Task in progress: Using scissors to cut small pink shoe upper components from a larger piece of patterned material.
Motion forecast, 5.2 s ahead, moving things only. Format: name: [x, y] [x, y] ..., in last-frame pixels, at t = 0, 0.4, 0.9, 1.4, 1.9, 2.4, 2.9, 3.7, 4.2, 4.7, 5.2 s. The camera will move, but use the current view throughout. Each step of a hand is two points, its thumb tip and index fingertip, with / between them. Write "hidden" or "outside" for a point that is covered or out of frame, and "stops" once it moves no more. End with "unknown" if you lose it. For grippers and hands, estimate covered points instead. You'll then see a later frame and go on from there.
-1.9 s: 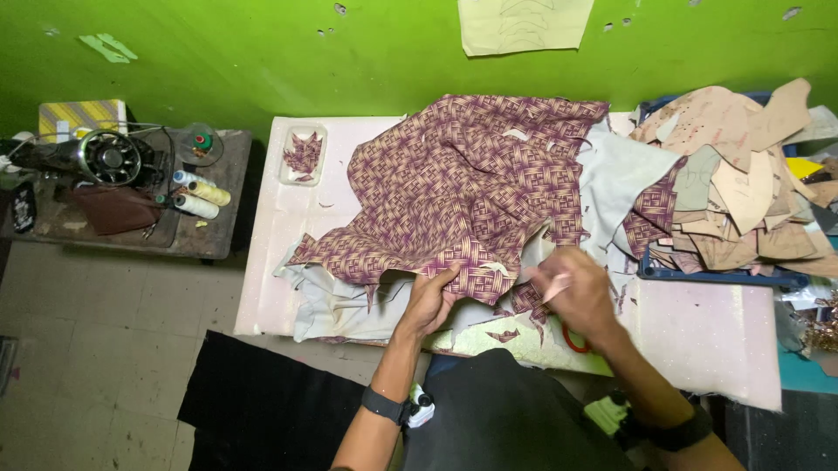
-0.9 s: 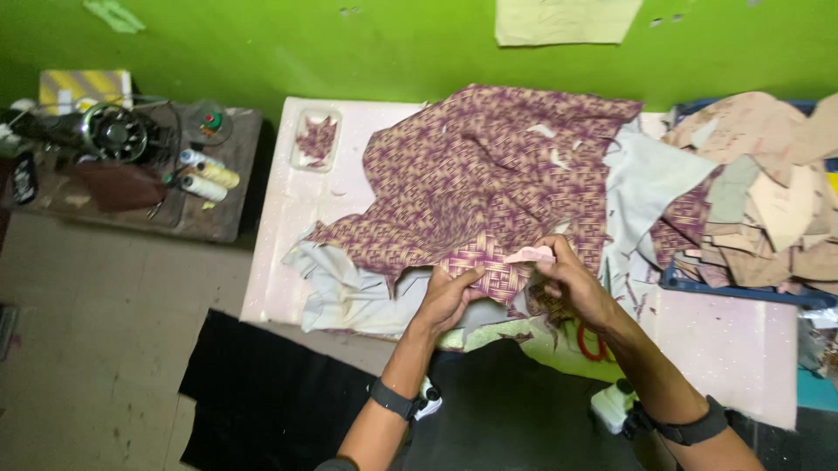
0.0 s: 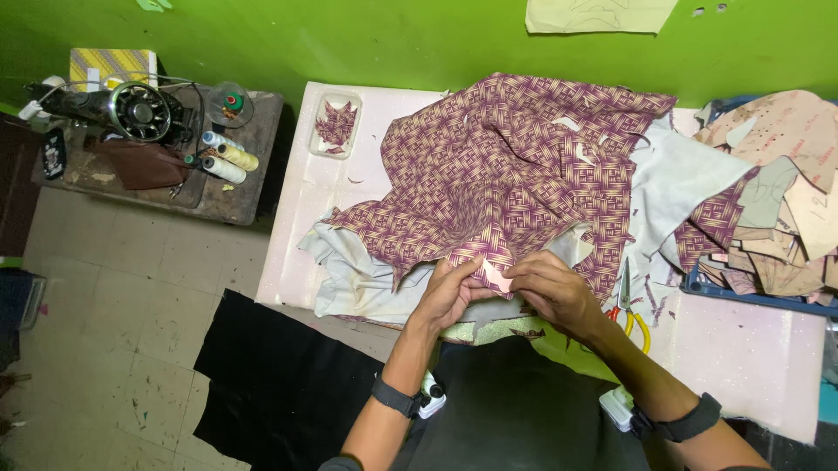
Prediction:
left hand: [479, 259]/[487, 254] [478, 262]/[482, 251] [485, 266]/[485, 254] [488, 267]/[486, 255] [494, 275]/[493, 261] [498, 278]/[494, 263] [500, 281]/[493, 265] [503, 283]/[493, 262] [506, 281]/[498, 267] [495, 275]/[490, 256] [502, 277]/[498, 260]
right hand: [516, 295]/[513, 287] [537, 278]/[544, 260] [528, 268]/[522, 258] [523, 268]/[520, 260] [522, 270]/[526, 256] [527, 267]/[523, 257] [526, 266]/[522, 257] [527, 265]/[530, 253] [532, 268]/[541, 252] [597, 319]/[608, 310] [607, 330]/[638, 313]

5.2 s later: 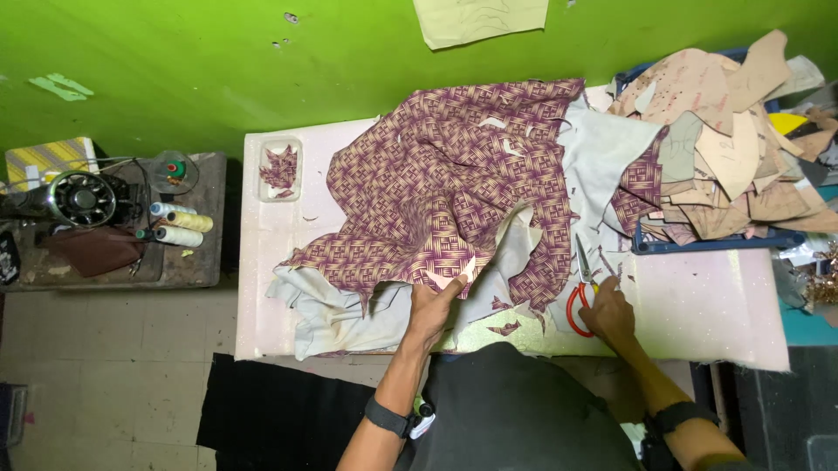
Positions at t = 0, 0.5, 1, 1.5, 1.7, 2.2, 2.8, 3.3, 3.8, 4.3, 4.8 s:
scissors with red and yellow handles: [587, 280] [596, 269] [514, 308] [501, 307] [497, 302] [495, 301] [497, 303] [501, 305] [509, 308] [513, 319] [517, 324]
small pink pattern piece: [454, 277] [456, 277] [446, 271] [442, 272] [444, 273] [446, 274] [445, 274] [449, 280] [448, 284] [446, 295] [443, 302]
left hand: [465, 279]/[459, 264] [466, 280]/[463, 270] [454, 271]/[446, 256] [449, 272]/[440, 256] [450, 275]/[443, 260] [452, 275]/[445, 260] [450, 274]/[443, 259] [453, 282]/[445, 263] [450, 288]/[443, 268] [446, 301]/[443, 273] [442, 308]/[441, 263]
right hand: [584, 311]/[608, 289] [585, 293]/[607, 285] [525, 314]/[510, 328] [515, 317]/[497, 331] [512, 311]/[495, 329] [507, 311]/[496, 329] [501, 315]/[508, 335] [513, 314]/[507, 332] [524, 318]/[524, 336] [536, 324]/[526, 345] [538, 337]/[538, 344]

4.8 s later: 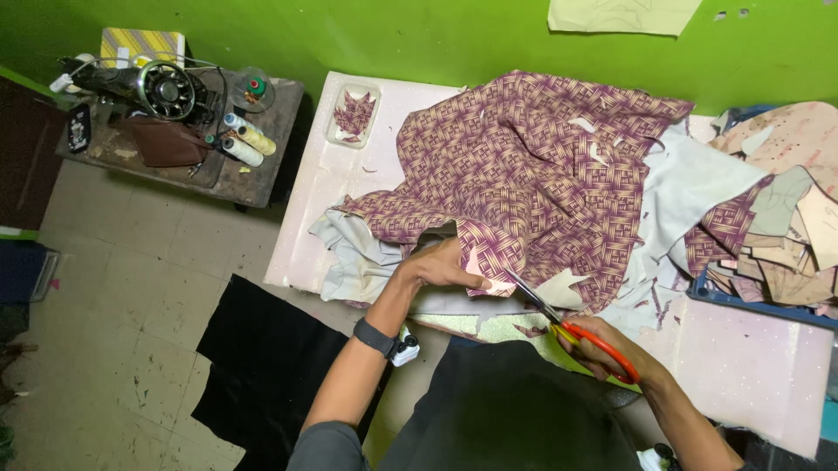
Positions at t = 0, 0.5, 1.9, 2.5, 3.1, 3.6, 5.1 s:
scissors with red and yellow handles: [560, 323] [559, 325] [554, 317] [550, 310] [556, 309] [551, 305] [556, 302]
small pink pattern piece: [486, 281] [491, 279] [494, 276] [498, 272] [508, 276] [512, 275] [506, 293]
left hand: [485, 287]/[493, 243] [488, 290]/[507, 255] [492, 290]/[514, 252] [499, 285]/[517, 252] [507, 290]/[516, 228] [511, 286]/[515, 258] [502, 305]/[516, 279]
right hand: [580, 342]/[572, 348] [584, 347]/[576, 352] [579, 344]/[570, 340] [563, 341]/[563, 334] [563, 337]/[564, 332] [571, 332]/[560, 328] [582, 326]/[569, 329]

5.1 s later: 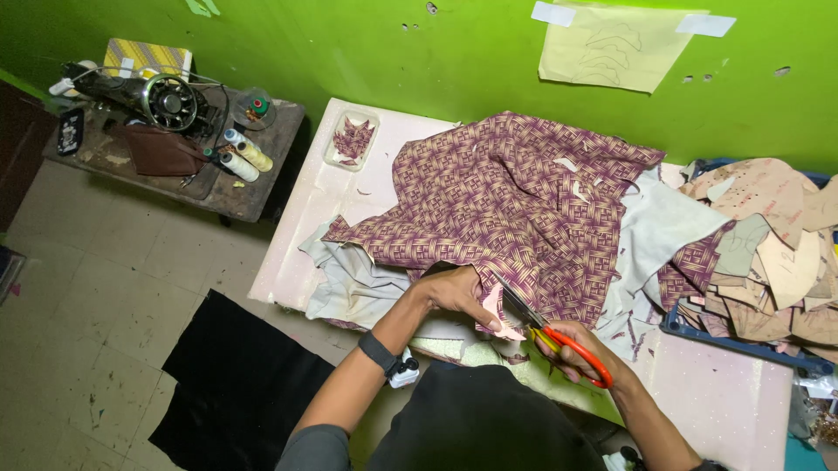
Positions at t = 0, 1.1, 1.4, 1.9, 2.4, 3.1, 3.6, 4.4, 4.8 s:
scissors with red and yellow handles: [543, 328] [552, 320] [553, 318] [549, 320] [562, 297] [589, 218] [581, 223] [589, 193] [565, 214]
small pink pattern piece: [498, 317] [483, 327] [481, 330] [472, 335] [434, 267] [490, 211] [486, 220] [481, 189] [438, 127]
left hand: [493, 328]/[507, 304] [472, 340]/[504, 322] [471, 347]/[510, 327] [462, 349]/[497, 327] [433, 292]/[456, 242] [491, 220]/[478, 189] [476, 234]/[484, 211] [473, 204]/[481, 175] [436, 152]/[427, 106]
right hand: [568, 351]/[553, 355] [590, 340]/[567, 340] [570, 332]/[573, 333] [557, 331]/[567, 334] [558, 341]/[552, 321] [508, 237]/[539, 231] [503, 239]/[534, 231] [505, 207]/[539, 195] [506, 238]/[525, 229]

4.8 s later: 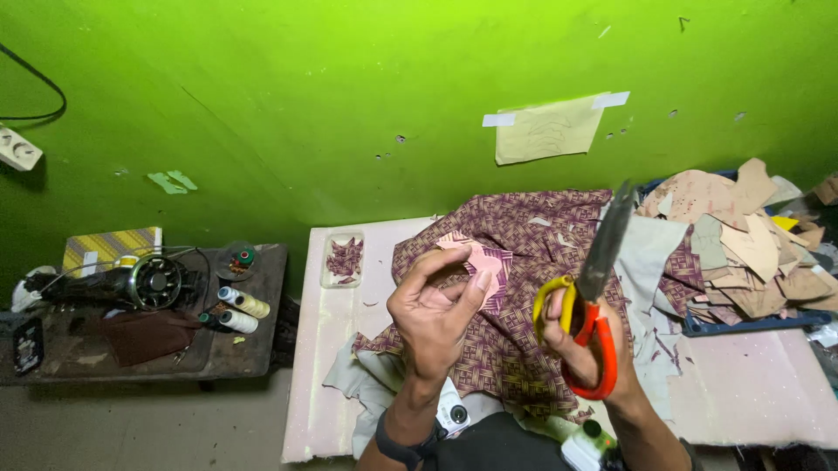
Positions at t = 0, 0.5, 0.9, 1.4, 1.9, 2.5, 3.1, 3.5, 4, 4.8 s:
scissors with red and yellow handles: [585, 297] [544, 346] [542, 341] [545, 342] [546, 344] [550, 342] [550, 340] [548, 340] [547, 341] [554, 346]
small pink pattern piece: [481, 262] [488, 260] [487, 259] [489, 262] [489, 264] [506, 275] [511, 279] stops
left hand: [483, 280]/[469, 249] [491, 278]/[473, 250] [491, 277]/[471, 249] [493, 278]/[472, 250] [495, 282]/[475, 256] [511, 294]/[490, 267] [516, 296]/[495, 271] [515, 296]/[495, 272] [511, 297]/[487, 272] [513, 294]/[506, 271]
right hand: [548, 330]/[556, 317] [556, 389]/[522, 342] [555, 385]/[513, 328] [557, 389]/[529, 349] [556, 405]/[535, 347] [569, 403]/[518, 299] [563, 398]/[520, 291] [559, 392]/[514, 322] [552, 396]/[516, 325] [563, 393]/[523, 329]

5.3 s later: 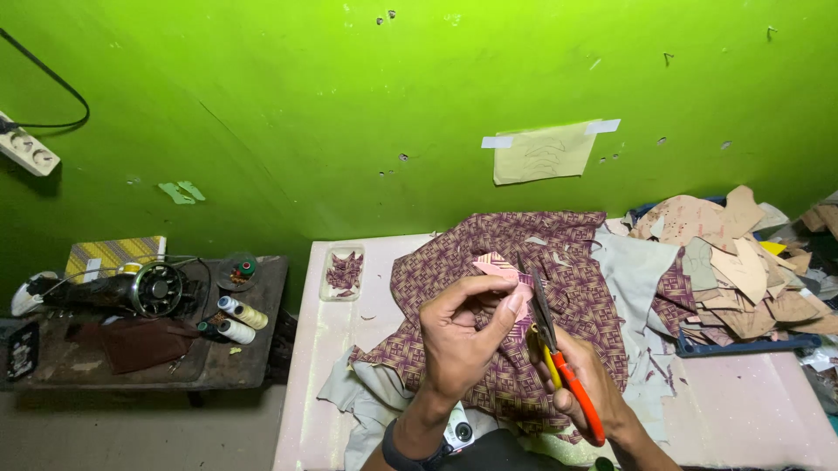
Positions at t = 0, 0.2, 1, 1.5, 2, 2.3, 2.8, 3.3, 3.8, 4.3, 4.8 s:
scissors with red and yellow handles: [554, 349] [556, 352] [568, 366] [568, 369] [566, 365] [567, 362] [567, 361] [600, 330] [607, 313] [611, 333] [576, 361]
small pink pattern piece: [511, 288] [508, 289] [507, 299] [510, 304] [515, 307] [524, 308] [526, 308] [531, 320] [538, 339] [539, 327] [505, 300]
left hand: [516, 299]/[512, 279] [510, 302]/[508, 280] [504, 317]/[504, 283] [505, 324]/[507, 271] [511, 328]/[513, 273] [523, 332]/[519, 276] [522, 328]/[514, 273] [522, 336]/[525, 283] [532, 353]/[549, 295] [530, 330]/[534, 320] [499, 303]/[499, 294]
right hand: [562, 394]/[530, 350] [565, 394]/[542, 359] [581, 410]/[565, 382] [587, 420]/[566, 382] [578, 424]/[563, 378] [586, 416]/[534, 337] [581, 413]/[541, 351] [567, 356]/[575, 344] [551, 336]/[569, 330] [552, 337]/[575, 333] [565, 388]/[552, 351]

